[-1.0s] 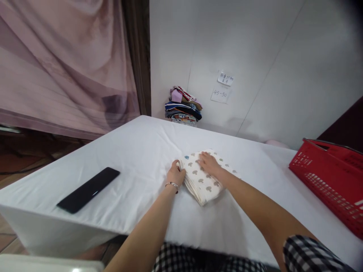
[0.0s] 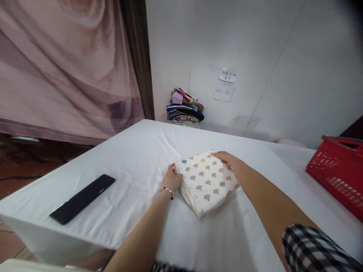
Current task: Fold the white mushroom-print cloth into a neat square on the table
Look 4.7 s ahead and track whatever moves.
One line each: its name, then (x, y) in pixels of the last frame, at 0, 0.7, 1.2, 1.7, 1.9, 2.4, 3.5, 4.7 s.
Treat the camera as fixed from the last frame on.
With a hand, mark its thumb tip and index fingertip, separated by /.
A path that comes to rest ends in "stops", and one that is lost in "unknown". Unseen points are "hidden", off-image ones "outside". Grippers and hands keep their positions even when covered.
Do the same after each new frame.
white mushroom-print cloth: (205, 180) (221, 201) (225, 132) (210, 180) (210, 182) (210, 180) (208, 179) (205, 180)
left hand: (180, 175)/(174, 164) (185, 185)/(185, 168) (188, 132)/(187, 120) (179, 195)/(190, 188) (176, 198)/(189, 190) (187, 199)/(191, 192) (188, 178)/(182, 181) (184, 180)/(183, 182)
right hand: (212, 154)/(213, 156) (240, 187)/(226, 166) (264, 143)/(265, 126) (241, 200)/(234, 189) (247, 201)/(237, 194) (238, 201)/(230, 191) (214, 190)/(209, 186) (200, 168)/(196, 165)

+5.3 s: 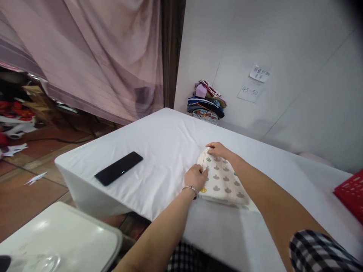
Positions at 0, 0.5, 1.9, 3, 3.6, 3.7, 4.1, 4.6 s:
left hand: (206, 171)/(202, 175) (204, 171)/(202, 175) (201, 169)/(199, 166) (201, 168)/(200, 168) (200, 168)/(200, 167) (200, 168)/(200, 167) (200, 167)/(199, 166) (225, 173)/(219, 162)
right hand: (210, 152)/(205, 147) (207, 151)/(204, 150) (206, 152)/(202, 150) (202, 163)/(199, 159) (233, 173)/(232, 165) (237, 175)/(236, 167) stops

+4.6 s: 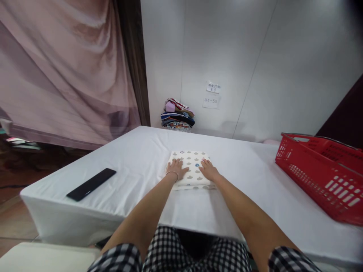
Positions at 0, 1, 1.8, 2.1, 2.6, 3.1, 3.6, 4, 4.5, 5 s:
left hand: (189, 167)/(185, 161) (183, 171)/(179, 164) (185, 163)/(181, 157) (184, 163)/(179, 157) (184, 163)/(178, 157) unknown
right hand: (200, 167)/(200, 162) (203, 175)/(202, 172) (194, 168)/(196, 162) (196, 160)/(199, 155) (196, 160)/(200, 154) (191, 172)/(192, 166) (191, 175)/(191, 168) (198, 178)/(198, 172) (204, 184)/(203, 173) (216, 187)/(205, 177)

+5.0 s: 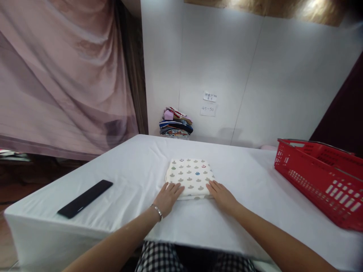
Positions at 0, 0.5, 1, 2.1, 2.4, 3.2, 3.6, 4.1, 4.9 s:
white mushroom-print cloth: (190, 178) (191, 178) (191, 177) (198, 176) stops
left hand: (171, 198)/(184, 189) (173, 196)/(184, 188) (174, 194)/(184, 185) (179, 150)/(174, 147) (178, 167)/(175, 163) (171, 183)/(171, 186) (177, 189)/(174, 189) (182, 195)/(186, 187) (174, 181)/(176, 179)
right hand: (218, 197)/(207, 186) (219, 195)/(206, 184) (216, 191)/(207, 183) (219, 153)/(221, 148) (212, 172)/(213, 167) (196, 191)/(192, 185) (198, 197)/(192, 187) stops

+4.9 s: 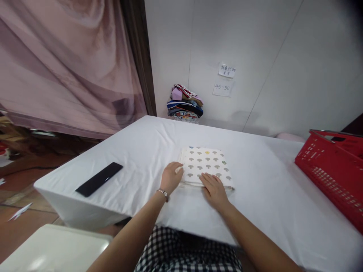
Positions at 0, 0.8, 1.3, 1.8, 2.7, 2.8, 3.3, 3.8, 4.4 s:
left hand: (181, 170)/(184, 167) (182, 160)/(180, 162) (186, 155)/(183, 158) (182, 151)/(181, 154) (185, 164)/(181, 170) (186, 168)/(181, 173) (181, 172)/(179, 176) (179, 173)/(178, 176) (180, 164)/(179, 169)
right hand: (205, 187)/(199, 177) (206, 187)/(199, 177) (206, 187)/(199, 177) (206, 187)/(199, 177) (206, 187)/(199, 178) (206, 188)/(199, 178) (209, 188)/(203, 179) (214, 184)/(211, 178) (213, 183)/(211, 178)

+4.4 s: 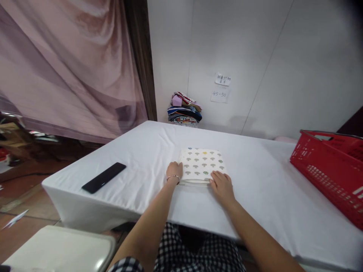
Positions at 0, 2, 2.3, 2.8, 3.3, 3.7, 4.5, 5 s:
left hand: (181, 164)/(180, 168) (199, 171)/(195, 162) (200, 171)/(195, 163) (199, 170)/(196, 162) (188, 169)/(188, 165) (182, 172)/(178, 174) (182, 173)/(179, 179) (181, 173)/(179, 180)
right hand: (212, 180)/(210, 175) (211, 169)/(210, 165) (215, 170)/(216, 163) (225, 173)/(227, 169) (224, 174)/(226, 167) (226, 174)/(227, 168) (227, 175)/(227, 170) (199, 177)/(198, 170)

